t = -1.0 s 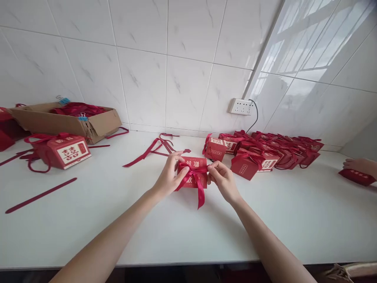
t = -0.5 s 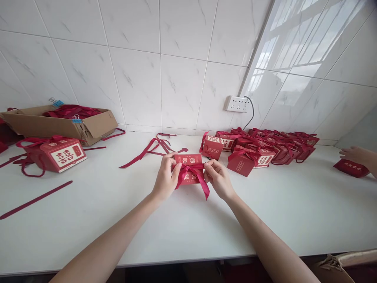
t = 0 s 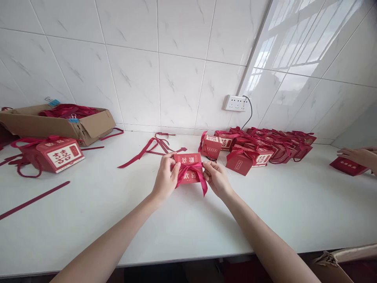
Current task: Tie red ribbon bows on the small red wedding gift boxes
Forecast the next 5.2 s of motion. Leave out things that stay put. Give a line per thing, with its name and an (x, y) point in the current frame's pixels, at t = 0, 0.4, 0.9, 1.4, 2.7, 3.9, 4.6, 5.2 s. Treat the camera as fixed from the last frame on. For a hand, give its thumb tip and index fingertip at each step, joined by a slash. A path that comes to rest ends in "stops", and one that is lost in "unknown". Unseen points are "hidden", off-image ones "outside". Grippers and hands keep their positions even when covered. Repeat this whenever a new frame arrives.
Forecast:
left hand: (178, 163)/(176, 168) (182, 164)/(179, 168) (185, 163)/(179, 166) (188, 167)/(180, 155) (188, 169)/(179, 159) unknown
right hand: (204, 160)/(207, 170) (191, 171)/(204, 157) (192, 181)/(200, 152) (194, 178)/(193, 157) (204, 161)/(204, 167) (194, 184)/(200, 150) stops

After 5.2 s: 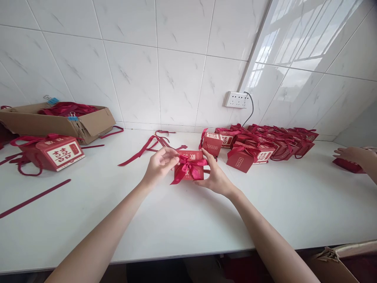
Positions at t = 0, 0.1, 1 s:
left hand: (181, 158)/(176, 156) (183, 160)/(178, 157) (174, 163)/(178, 161)

